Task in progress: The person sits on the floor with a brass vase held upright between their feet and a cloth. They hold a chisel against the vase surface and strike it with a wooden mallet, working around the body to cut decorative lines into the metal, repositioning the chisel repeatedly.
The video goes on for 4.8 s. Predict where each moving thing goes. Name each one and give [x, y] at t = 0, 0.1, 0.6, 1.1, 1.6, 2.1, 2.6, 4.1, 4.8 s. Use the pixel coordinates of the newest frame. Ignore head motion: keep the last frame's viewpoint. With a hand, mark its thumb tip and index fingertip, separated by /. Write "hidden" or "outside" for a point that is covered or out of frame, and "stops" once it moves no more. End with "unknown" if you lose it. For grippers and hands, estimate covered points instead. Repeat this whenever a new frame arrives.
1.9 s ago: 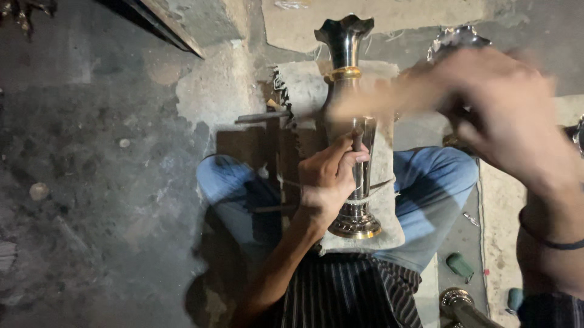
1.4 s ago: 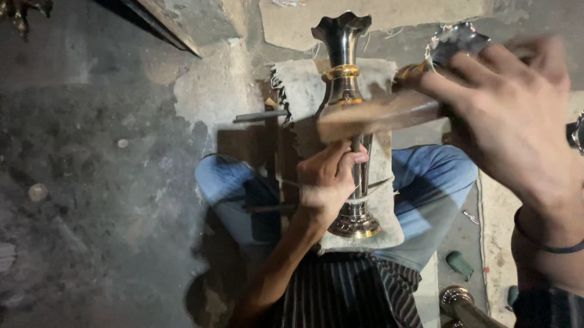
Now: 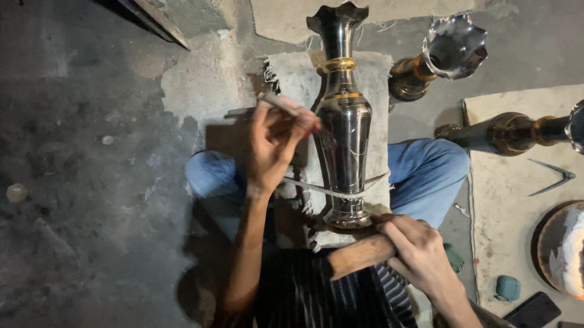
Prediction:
metal chisel: [287, 107] [302, 103] [362, 86] [382, 94] [381, 100] [373, 90] [358, 91] [334, 101] [333, 102]
wooden mallet: [367, 252] [377, 248] [485, 155] [487, 52] [424, 73] [434, 55] [434, 22] [345, 62] [318, 40]
left hand: [305, 120]/[296, 108] [322, 119]/[318, 108] [361, 98]/[369, 80] [369, 110]/[380, 104] [364, 104]/[382, 87] [358, 99]/[371, 92] [351, 93]/[357, 79] [341, 106]/[339, 107] [336, 110]/[338, 107]
right hand: [389, 257]/[387, 224] [393, 251]/[391, 220] [409, 167]/[435, 147] [469, 95]/[497, 71] [456, 105]/[467, 53] [443, 97]/[452, 30] [447, 80]/[435, 18] [421, 53]/[377, 18] [416, 57]/[358, 18]

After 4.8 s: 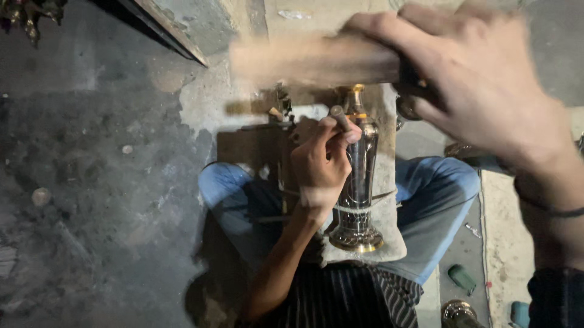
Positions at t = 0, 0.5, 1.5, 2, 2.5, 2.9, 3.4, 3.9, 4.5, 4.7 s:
metal chisel: [342, 120] [340, 123] [336, 127] [345, 120] [370, 112] [375, 113] [379, 119] [385, 117] [323, 113] [327, 131]
wooden mallet: [328, 62] [348, 99] [341, 48] [364, 87] [446, 63] [500, 53] [463, 64] [525, 48] [488, 117] [468, 172]
left hand: [344, 128]/[347, 125] [346, 134]/[343, 129] [347, 131]/[344, 127] [350, 128]/[350, 116] [365, 128]/[369, 108] [366, 131]/[374, 111] [373, 131]/[378, 116] [378, 129]/[376, 116] [339, 123]/[337, 111] [343, 140]/[337, 136]
right hand: [424, 79]/[367, 43] [432, 95]/[385, 56] [410, 75]/[394, 26] [432, 84]/[405, 47] [480, 104]/[463, 54] [446, 82]/[483, 60] [452, 101]/[466, 59] [455, 88]/[470, 51] [458, 140]/[481, 122] [432, 166]/[442, 170]

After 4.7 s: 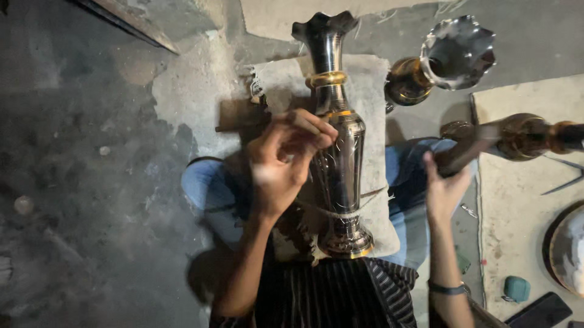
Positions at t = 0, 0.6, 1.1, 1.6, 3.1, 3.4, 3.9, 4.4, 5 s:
metal chisel: [308, 127] [325, 133] [329, 127] [277, 133] [330, 112] [352, 109] [408, 131] [407, 138] [340, 110]
wooden mallet: [464, 152] [510, 41] [316, 72] [517, 133] [448, 165] [441, 123] [466, 127] [512, 142] [460, 154]
left hand: [327, 136]/[320, 132] [323, 139]/[329, 130] [331, 137]/[332, 128] [298, 139]/[283, 132] [348, 127]/[338, 119] [359, 119]/[365, 99] [377, 140]/[418, 116] [379, 137]/[425, 118] [355, 125]/[349, 113]
right hand: [426, 147]/[436, 151] [454, 71]/[468, 50] [413, 83]/[367, 33] [466, 121]/[518, 103] [420, 166]/[436, 155] [414, 142]/[429, 124] [440, 149]/[468, 134] [481, 140]/[509, 135] [423, 149]/[438, 144]

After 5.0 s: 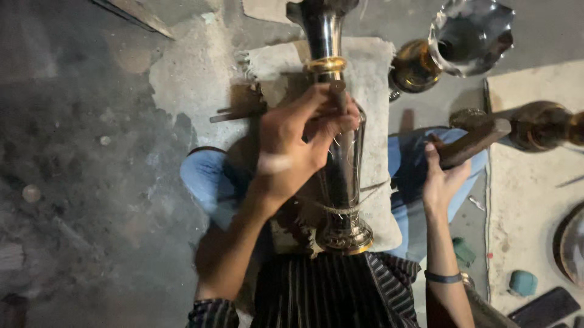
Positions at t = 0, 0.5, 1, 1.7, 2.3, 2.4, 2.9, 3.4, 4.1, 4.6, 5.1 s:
metal chisel: [340, 100] [334, 111] [337, 114] [372, 110] [404, 127] [406, 134] [361, 105] [333, 114] [338, 121] [341, 126] [359, 113]
wooden mallet: [470, 145] [518, 30] [381, 72] [449, 82] [475, 134] [495, 151] [472, 176] [476, 60] [368, 94] [403, 87] [464, 66]
left hand: [356, 117]/[350, 104] [335, 120]/[333, 101] [334, 120]/[342, 114] [349, 119]/[381, 94] [366, 117]/[418, 109] [370, 127]/[411, 125] [379, 114]/[395, 102] [342, 120]/[339, 119] [335, 133]/[329, 126] [348, 134]/[346, 118] [346, 127]/[364, 102]
right hand: [430, 139]/[446, 134] [475, 57]/[492, 51] [452, 85]/[419, 15] [476, 98]/[478, 66] [439, 149]/[483, 113] [441, 148]/[491, 126] [431, 162]/[464, 157] [472, 100]/[513, 58] [466, 78]/[428, 35] [488, 77]/[480, 36] [506, 113]/[485, 52]

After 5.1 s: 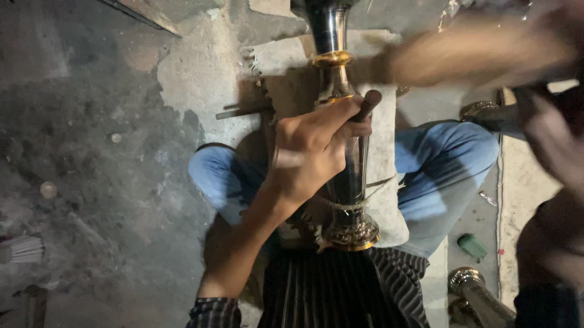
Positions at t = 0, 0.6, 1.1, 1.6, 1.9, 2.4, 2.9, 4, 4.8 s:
metal chisel: [365, 108] [388, 107] [412, 130] [412, 149] [341, 113] [341, 117] [340, 118] [406, 121] [342, 62]
wooden mallet: [474, 56] [503, 87] [517, 141] [463, 165] [499, 138] [527, 21] [419, 21] [503, 118] [477, 160]
left hand: [352, 122]/[370, 95] [374, 121]/[398, 99] [374, 126]/[407, 128] [385, 136]/[423, 137] [352, 127]/[353, 121] [343, 128]/[345, 109] [344, 128]/[344, 114] [375, 128]/[407, 112] [364, 99]/[361, 79]
right hand: [519, 105]/[497, 41] [483, 115]/[521, 56] [451, 156]/[495, 133] [440, 177]/[469, 164] [445, 158]/[483, 144] [489, 36]/[474, 25] [448, 71]/[422, 3] [477, 127]/[520, 96] [437, 159]/[464, 152]

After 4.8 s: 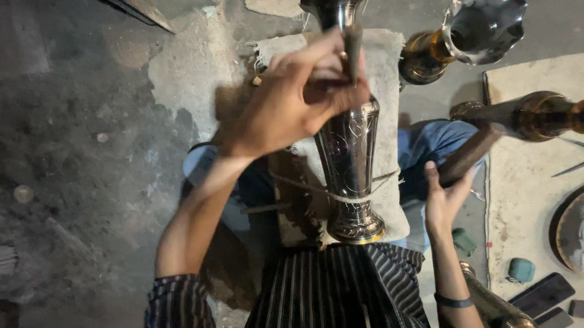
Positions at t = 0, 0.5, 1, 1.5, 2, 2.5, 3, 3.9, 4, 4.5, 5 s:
metal chisel: [352, 56] [376, 92] [381, 106] [349, 95] [316, 117] [304, 135] [360, 94] [404, 116] [401, 119] [383, 114] [346, 112]
wooden mallet: [467, 157] [511, 78] [457, 79] [434, 41] [339, 63] [257, 126] [535, 57] [532, 115] [492, 107] [522, 66] [406, 61]
left hand: [373, 93]/[370, 74] [365, 105]/[381, 86] [370, 105]/[400, 85] [348, 106]/[360, 87] [330, 123]/[327, 116] [330, 131]/[322, 133] [361, 112]/[366, 95] [383, 121]/[402, 106] [384, 124]/[395, 110] [375, 125]/[391, 105] [343, 121]/[355, 113]
right hand: [429, 156]/[455, 149] [475, 101]/[506, 80] [460, 80]/[485, 35] [424, 67]/[432, 13] [400, 60]/[391, 7] [381, 69]/[360, 15] [484, 86]/[486, 68] [507, 118]/[511, 109] [507, 119]/[511, 103] [515, 103]/[516, 60] [485, 76]/[466, 31]

